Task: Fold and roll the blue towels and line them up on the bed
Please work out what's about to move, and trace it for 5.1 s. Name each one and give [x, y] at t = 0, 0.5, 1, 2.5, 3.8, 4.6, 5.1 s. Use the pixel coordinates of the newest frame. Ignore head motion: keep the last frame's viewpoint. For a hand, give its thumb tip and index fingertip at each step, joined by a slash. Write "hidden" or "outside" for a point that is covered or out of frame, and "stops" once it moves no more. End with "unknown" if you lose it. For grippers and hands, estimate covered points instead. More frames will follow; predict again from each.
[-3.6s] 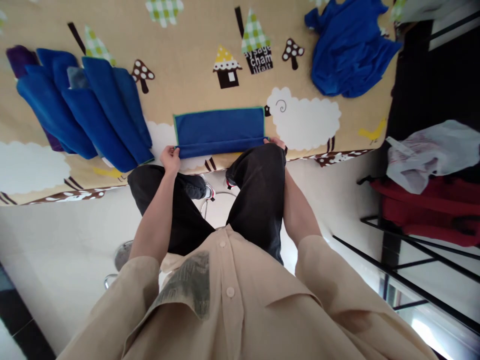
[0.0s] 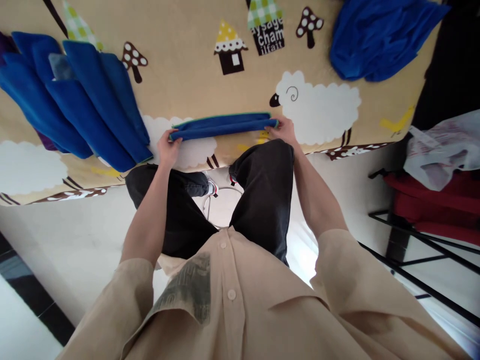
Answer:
blue towel with green trim: [223, 126] [220, 127] [216, 128] [136, 118] [132, 103] stops
long blue towel: hidden hidden hidden hidden hidden [369, 24] [354, 15]
left hand: [180, 138]/[178, 131] [174, 131]/[172, 132] [189, 151]/[189, 152] [17, 106]/[14, 83] [163, 150]/[157, 139] [166, 152]/[164, 154] [165, 156]/[166, 158]
right hand: [264, 125]/[266, 122] [264, 118]/[272, 126] [261, 122]/[253, 111] [158, 158]/[160, 153] unknown

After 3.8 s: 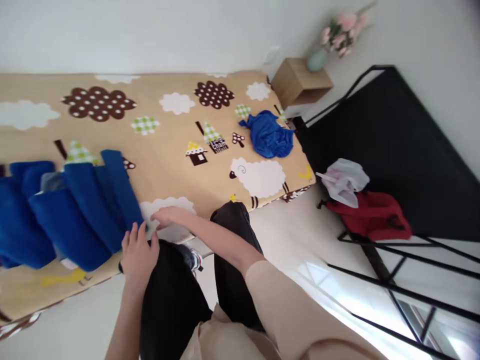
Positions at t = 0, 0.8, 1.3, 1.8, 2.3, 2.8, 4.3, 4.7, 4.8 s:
long blue towel: hidden [268, 140] [257, 142] [191, 251] [226, 332] [211, 325] outside outside outside
left hand: [154, 231]/[146, 223] [156, 233]/[152, 235] [156, 236]/[155, 239] [203, 292]/[210, 278] [229, 350]/[225, 315] [164, 353]/[176, 341] unknown

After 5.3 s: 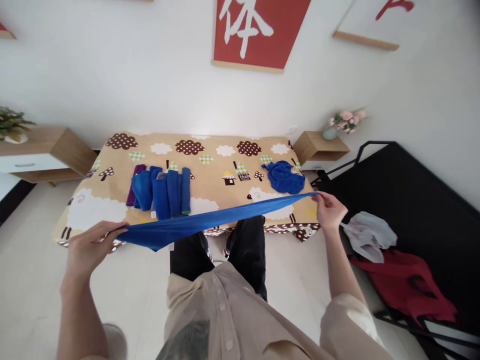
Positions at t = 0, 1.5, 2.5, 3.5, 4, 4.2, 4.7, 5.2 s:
long blue towel: [214, 219] [247, 176] [238, 208] [231, 214] stops
left hand: [121, 228]/[126, 226] [180, 159]/[185, 159] [195, 215]/[197, 219] [216, 217]/[215, 217] stops
right hand: [316, 194]/[314, 193] [310, 163]/[309, 163] [285, 215]/[283, 214] [280, 194]/[279, 193] unknown

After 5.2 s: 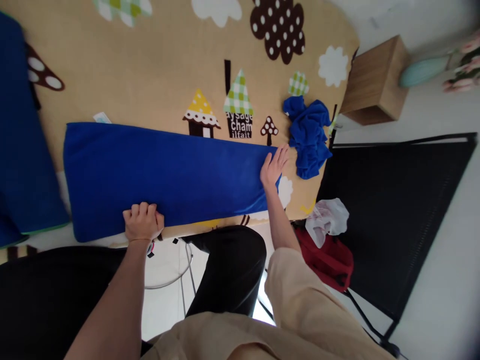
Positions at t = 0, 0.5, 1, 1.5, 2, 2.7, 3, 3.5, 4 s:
left hand: [158, 212]/[155, 208] [159, 212]/[156, 208] [159, 213]/[156, 209] [152, 211]/[150, 208] [147, 209]/[149, 208] [241, 202]/[244, 190] [159, 197]/[148, 178] [219, 201]/[221, 186] [211, 176]/[212, 161]
right hand: [268, 157]/[277, 148] [263, 189]/[269, 177] [250, 204]/[255, 191] stops

